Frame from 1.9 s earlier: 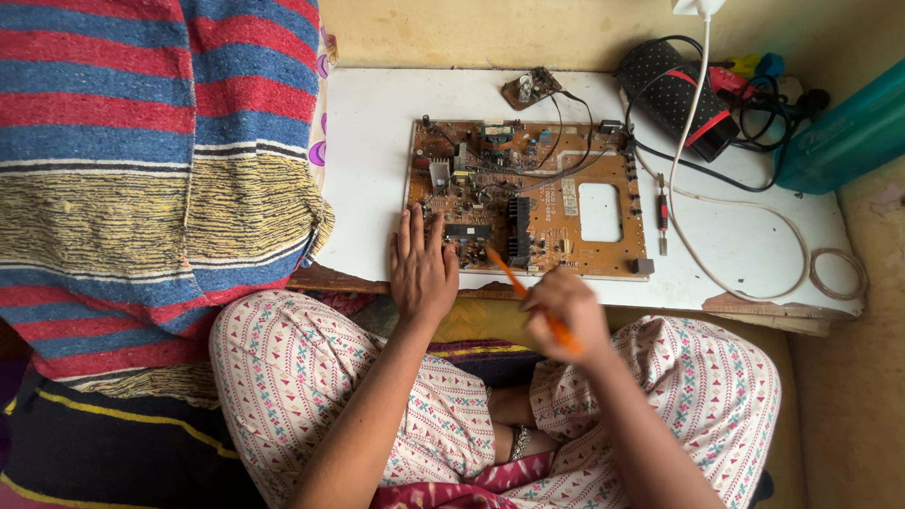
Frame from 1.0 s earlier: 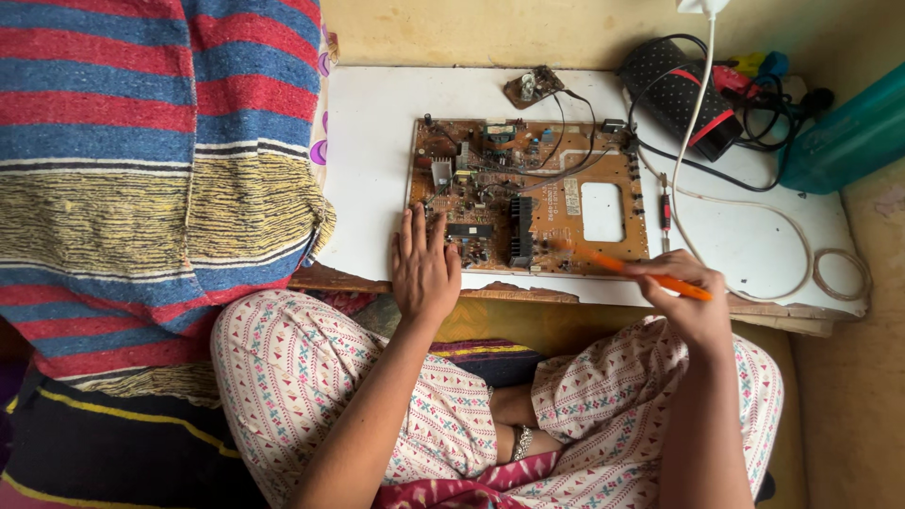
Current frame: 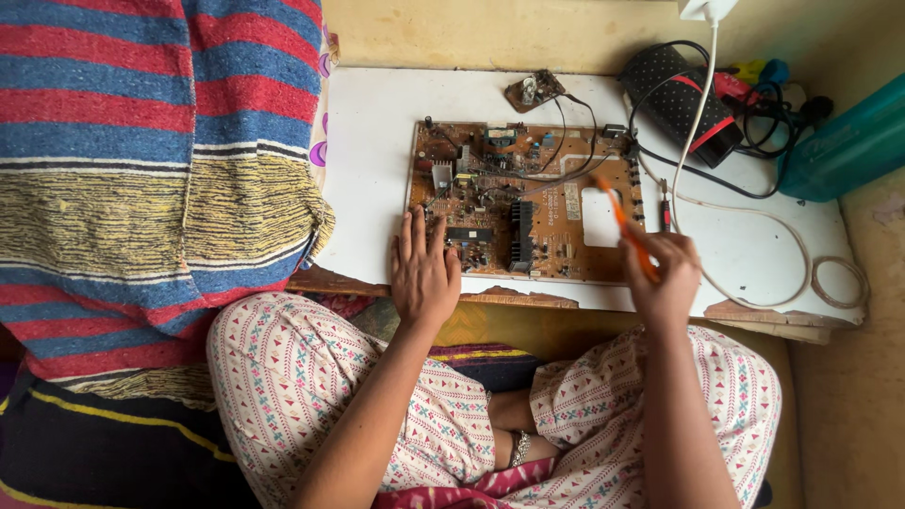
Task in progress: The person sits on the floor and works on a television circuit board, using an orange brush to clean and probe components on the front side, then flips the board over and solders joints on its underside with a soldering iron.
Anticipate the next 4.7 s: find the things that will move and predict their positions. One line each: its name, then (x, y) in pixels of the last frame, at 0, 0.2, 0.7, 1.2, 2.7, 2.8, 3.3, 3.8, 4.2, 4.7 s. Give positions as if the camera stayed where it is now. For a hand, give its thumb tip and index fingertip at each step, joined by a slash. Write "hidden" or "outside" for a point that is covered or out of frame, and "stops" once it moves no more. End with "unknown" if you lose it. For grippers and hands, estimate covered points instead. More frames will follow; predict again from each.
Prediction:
orange toothbrush: (626, 229) (628, 203) (604, 189) (549, 181) (564, 164) (578, 158) (554, 149) (568, 157) (566, 154) (587, 181)
right hand: (626, 241)/(629, 226) (621, 225)/(632, 206) (600, 220)/(609, 192) (558, 208)/(555, 186) (576, 186)/(574, 165) (586, 178)/(585, 161) (555, 170)/(558, 149) (574, 175)/(574, 160) (566, 175)/(571, 158) (597, 209)/(597, 190)

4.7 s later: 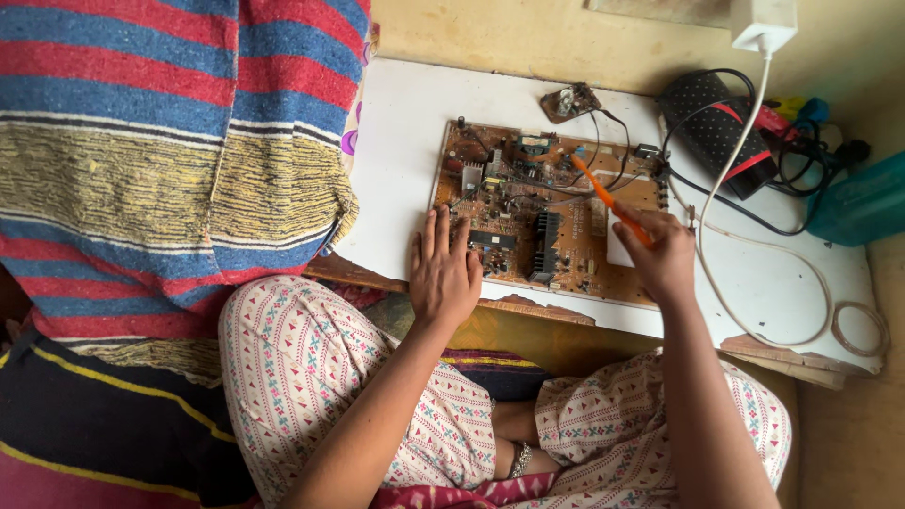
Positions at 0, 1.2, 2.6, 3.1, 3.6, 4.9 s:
orange toothbrush: (609, 199) (614, 184) (666, 216) (647, 239) (652, 235) (769, 237)
right hand: (617, 228)/(618, 209) (615, 212)/(623, 191) (662, 242)/(668, 226) (653, 263)/(659, 247) (654, 260)/(658, 241) (758, 266)/(766, 254)

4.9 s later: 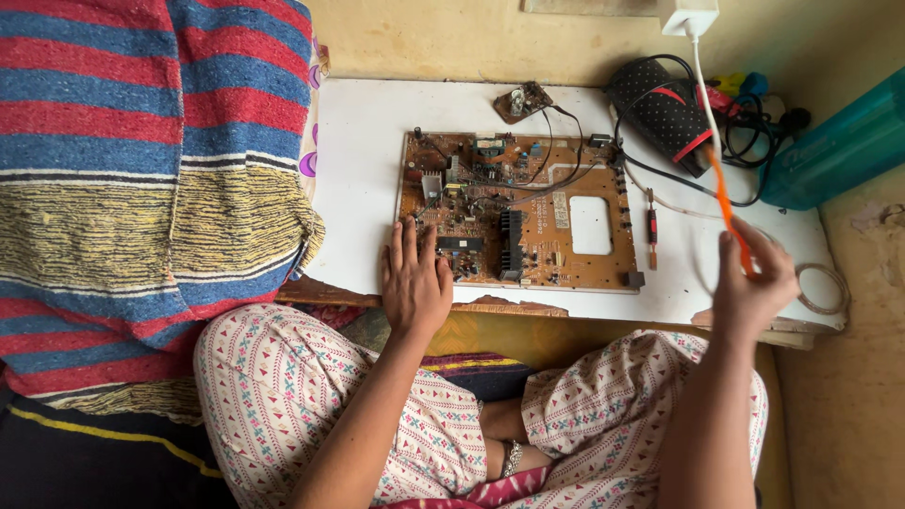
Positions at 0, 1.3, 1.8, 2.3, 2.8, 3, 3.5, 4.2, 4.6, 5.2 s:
orange toothbrush: (727, 209) (722, 246) stops
large television circuit board: (515, 211) (515, 211) (515, 211) (515, 211) (513, 209) (514, 212) (498, 185) (540, 135) (514, 175) (502, 191)
small wired circuit board: (522, 102) (522, 103) (538, 69) (422, 206) (414, 201) (411, 198) (369, 172) (341, 81) (338, 139) (342, 168)
left hand: (441, 257)/(426, 224) (522, 130)/(502, 89) (540, 101)/(518, 59) (433, 222)/(402, 211) (430, 205)/(414, 198) (422, 203)/(420, 201) (384, 169)/(378, 166) (331, 101)/(348, 66) (326, 146)/(358, 115) (323, 176)/(352, 145)
right hand: (723, 238)/(729, 225) (640, 241)/(638, 226) (645, 239)/(642, 223) (636, 213)/(640, 197) (636, 196)/(638, 182) (652, 197)/(654, 181) (665, 180)/(663, 161) (793, 123)/(750, 119) (767, 144)/(721, 139) (660, 151)/(651, 114)

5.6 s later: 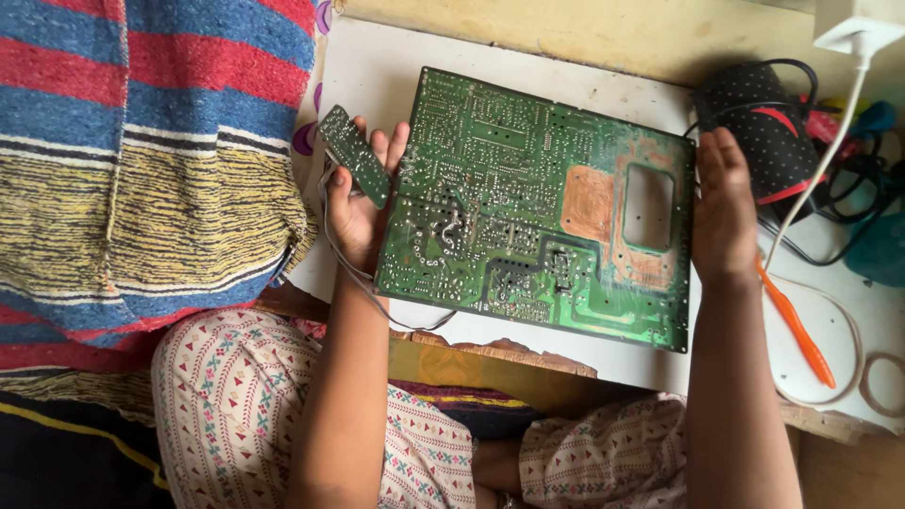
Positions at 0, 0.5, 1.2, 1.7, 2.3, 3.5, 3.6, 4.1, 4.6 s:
small wired circuit board: (353, 156) (360, 181) (372, 200) (356, 213) stops
slim red and black metal-tipped tool: (713, 274) (713, 274) (704, 266) (708, 263) (766, 275) (615, 283) (614, 270) (614, 261) (615, 259)
left hand: (342, 174)/(360, 125) (376, 193)/(339, 173) (397, 213)/(361, 175) (385, 217)/(388, 175) (396, 193)/(396, 159) (553, 303)/(554, 214) stops
right hand: (736, 172)/(722, 130) (713, 267)/(744, 237) (697, 276)/(706, 261) (693, 264)/(708, 244) (764, 270)/(774, 249) (618, 272)/(605, 254) (618, 264)/(605, 248) (621, 255)/(604, 237) (622, 251)/(604, 236)

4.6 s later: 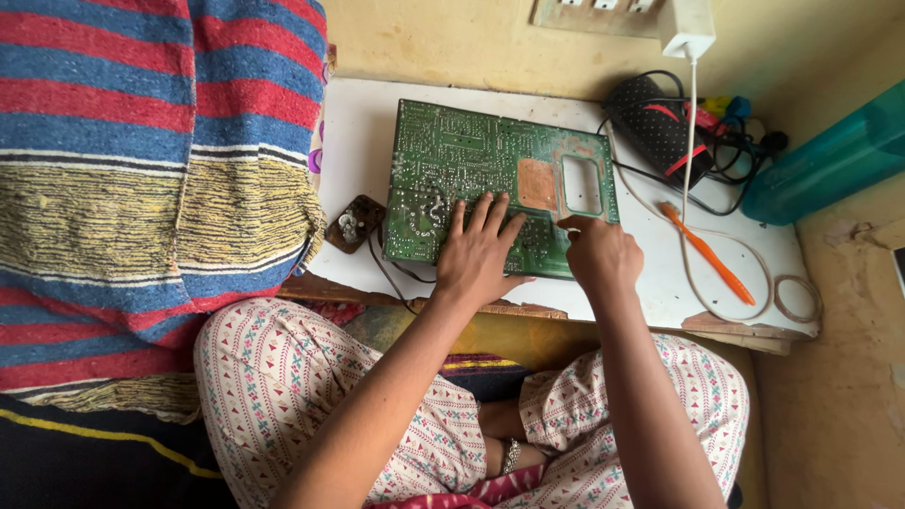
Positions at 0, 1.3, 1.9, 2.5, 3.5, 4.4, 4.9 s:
slim red and black metal-tipped tool: (570, 232) (567, 209) (567, 246) (569, 246) (564, 245) (560, 228) (559, 227)
left hand: (530, 283)/(517, 212) outside (516, 221)/(503, 180) (524, 233)/(499, 186) (531, 247)/(498, 187) stops
right hand: (579, 235)/(563, 226) (575, 215)/(553, 213) (574, 246)/(559, 234) (575, 246)/(561, 238) (574, 248)/(559, 238) (570, 229)/(553, 219) (572, 228)/(554, 216)

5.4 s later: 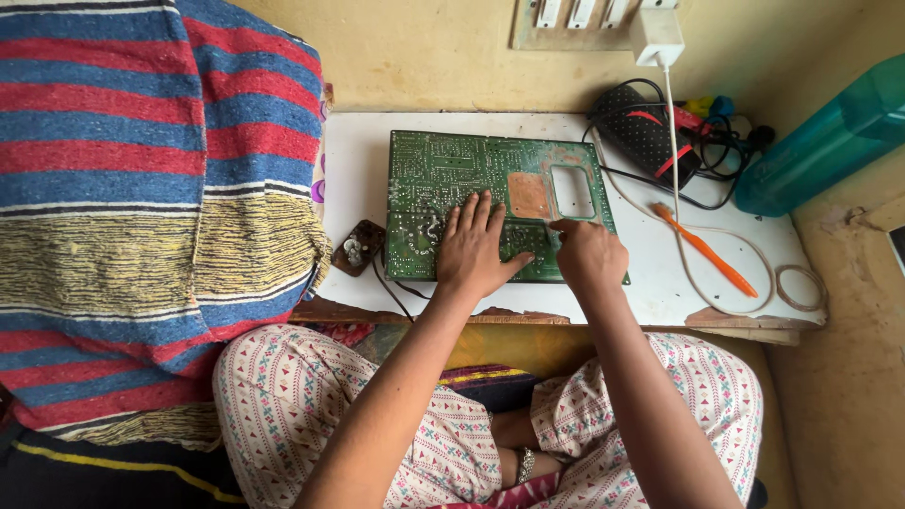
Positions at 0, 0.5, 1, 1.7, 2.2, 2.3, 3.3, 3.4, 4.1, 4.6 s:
slim red and black metal-tipped tool: (559, 233) (560, 236) (558, 234) (565, 256) (563, 256) (562, 252) (565, 253) (561, 243) (575, 241) (562, 235)
right hand: (571, 234)/(553, 224) (571, 237)/(555, 228) (569, 237)/(553, 227) (574, 257)/(558, 246) (571, 255)/(556, 243) (571, 252)/(555, 241) (576, 257)/(561, 246) (571, 245)/(555, 232) (576, 246)/(565, 227) (574, 239)/(555, 230)

